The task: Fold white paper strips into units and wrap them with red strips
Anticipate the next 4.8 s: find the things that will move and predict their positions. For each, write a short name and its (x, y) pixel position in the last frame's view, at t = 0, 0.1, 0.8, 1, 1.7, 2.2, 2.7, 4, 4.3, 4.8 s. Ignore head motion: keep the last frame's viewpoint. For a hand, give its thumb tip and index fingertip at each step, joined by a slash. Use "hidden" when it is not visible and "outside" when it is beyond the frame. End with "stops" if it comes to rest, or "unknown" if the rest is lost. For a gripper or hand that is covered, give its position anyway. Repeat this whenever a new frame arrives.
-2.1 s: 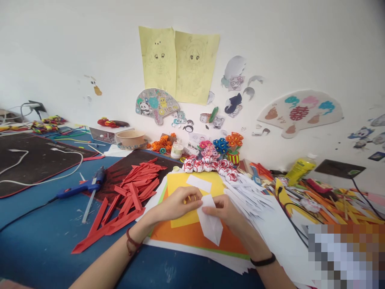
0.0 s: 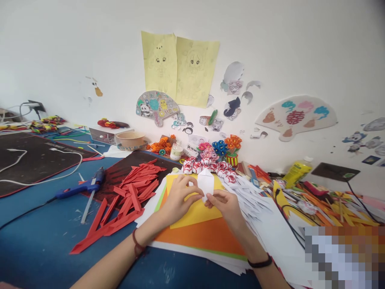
white paper strip: (206, 184) (209, 184) (214, 189) (215, 191) (213, 194) (217, 192) (214, 194) (201, 212) stops
left hand: (201, 195)/(204, 195) (202, 194)/(204, 185) (202, 190)/(200, 197) (202, 189)/(199, 197) (202, 190)/(200, 200) (206, 198)/(203, 207) (202, 193)/(199, 204) (198, 209)/(196, 206) (196, 208)/(196, 202) (195, 205)/(196, 206)
right hand: (207, 194)/(206, 199) (207, 194)/(204, 195) (203, 198)/(201, 194) (203, 198)/(201, 197) (204, 201)/(203, 202) (208, 199)/(208, 201) (205, 201)/(206, 202) (207, 207)/(212, 214) (207, 209)/(209, 210) (209, 207)/(208, 208)

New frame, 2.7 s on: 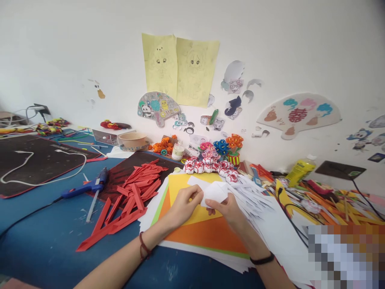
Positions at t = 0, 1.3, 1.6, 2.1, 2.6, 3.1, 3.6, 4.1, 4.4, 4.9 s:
white paper strip: (215, 193) (202, 211) (202, 210) (202, 211) (203, 212) (204, 212) (203, 213) (203, 213) (202, 213) (208, 197)
left hand: (203, 192)/(201, 202) (199, 208)/(198, 205) (197, 207)/(197, 201) (197, 204)/(198, 205) (195, 204)/(199, 210) (199, 212)/(196, 213) (196, 211)/(195, 214) (196, 206)/(197, 206) (199, 205)/(198, 204) (205, 200)/(202, 190)
right hand: (206, 200)/(207, 201) (208, 206)/(214, 213) (209, 208)/(211, 209) (211, 206)/(210, 207) (211, 206)/(207, 210) (211, 206)/(208, 213) (216, 208)/(213, 217) (220, 213)/(213, 217) (208, 208)/(206, 206) (213, 197)/(212, 197)

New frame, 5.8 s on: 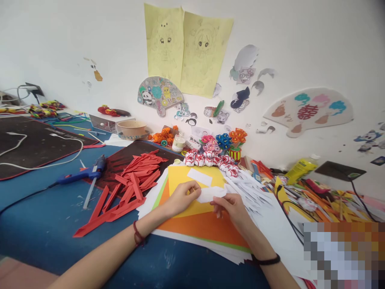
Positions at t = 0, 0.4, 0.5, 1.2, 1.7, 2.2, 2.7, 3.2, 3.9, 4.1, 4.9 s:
white paper strip: (211, 194) (211, 192) (210, 192) (202, 202) (201, 203) (202, 204) (203, 204) stops
left hand: (201, 190)/(200, 195) (203, 192)/(199, 199) (204, 192)/(199, 198) (198, 202)/(197, 196) (195, 197)/(197, 197) (196, 197)/(198, 203) (196, 199)/(195, 198) (199, 195)/(197, 195) (198, 196)/(195, 197) stops
right hand: (214, 197)/(213, 207) (214, 194)/(212, 207) (214, 194)/(211, 208) (210, 202)/(211, 205) (210, 202)/(209, 204) (212, 202)/(207, 206) (214, 202)/(213, 202) (214, 203)/(217, 209) (216, 200)/(216, 206) (214, 202)/(213, 204) (214, 203)/(213, 199)

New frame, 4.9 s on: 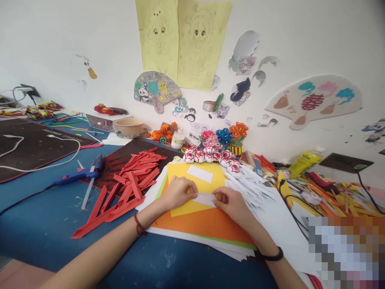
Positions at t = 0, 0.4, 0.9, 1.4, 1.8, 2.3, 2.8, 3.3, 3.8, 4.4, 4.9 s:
left hand: (197, 195)/(196, 195) (196, 195)/(198, 192) (196, 194)/(199, 195) (195, 194)/(201, 197) (195, 195)/(201, 197) (198, 196)/(204, 198) (194, 192)/(204, 195) (190, 191)/(203, 193) (186, 190)/(200, 191) (200, 195)/(198, 192) (199, 193)/(200, 196)
right hand: (215, 200)/(213, 196) (214, 198)/(213, 197) (215, 198)/(211, 201) (216, 198)/(210, 201) (216, 199)/(209, 202) (216, 199)/(209, 201) (224, 203)/(208, 198) (225, 206)/(208, 198) (226, 206)/(209, 199) (213, 198)/(210, 197) (215, 199)/(213, 203)

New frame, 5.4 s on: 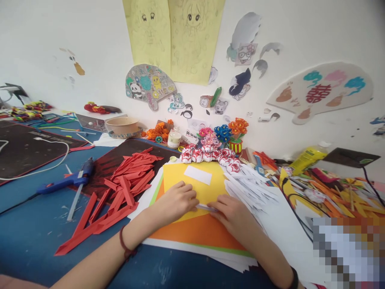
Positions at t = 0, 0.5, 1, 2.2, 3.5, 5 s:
white paper strip: (203, 207) (204, 205) (206, 211) (242, 184) hidden hidden
white paper strip: (198, 174) (198, 174) (198, 174) (199, 176) (207, 186) (200, 199)
left hand: (198, 208)/(194, 207) (202, 203)/(197, 209) (206, 210)/(201, 218) (198, 179)/(195, 180) (203, 182)/(203, 178) (210, 182)/(207, 188)
right hand: (213, 210)/(209, 211) (209, 204)/(208, 210) (208, 208)/(207, 217) (242, 185)/(241, 177) (212, 181)/(210, 193) (209, 187)/(208, 201)

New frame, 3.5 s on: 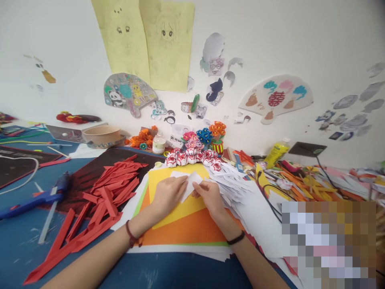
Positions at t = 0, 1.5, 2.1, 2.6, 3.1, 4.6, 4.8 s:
white paper strip: (191, 186) (183, 199) (182, 198) (183, 198) (186, 193) (190, 189) (193, 187)
left hand: (185, 183)/(186, 179) (190, 182)/(189, 188) (189, 183)/(186, 189) (189, 181)/(188, 188) (190, 181)/(188, 189) (191, 187)/(185, 197) (192, 189)/(186, 198)
right hand: (194, 181)/(193, 192) (189, 186)/(190, 200) (188, 187)/(189, 200) (189, 187)/(190, 199) (195, 183)/(192, 194) (200, 179)/(200, 192) (201, 179)/(202, 192)

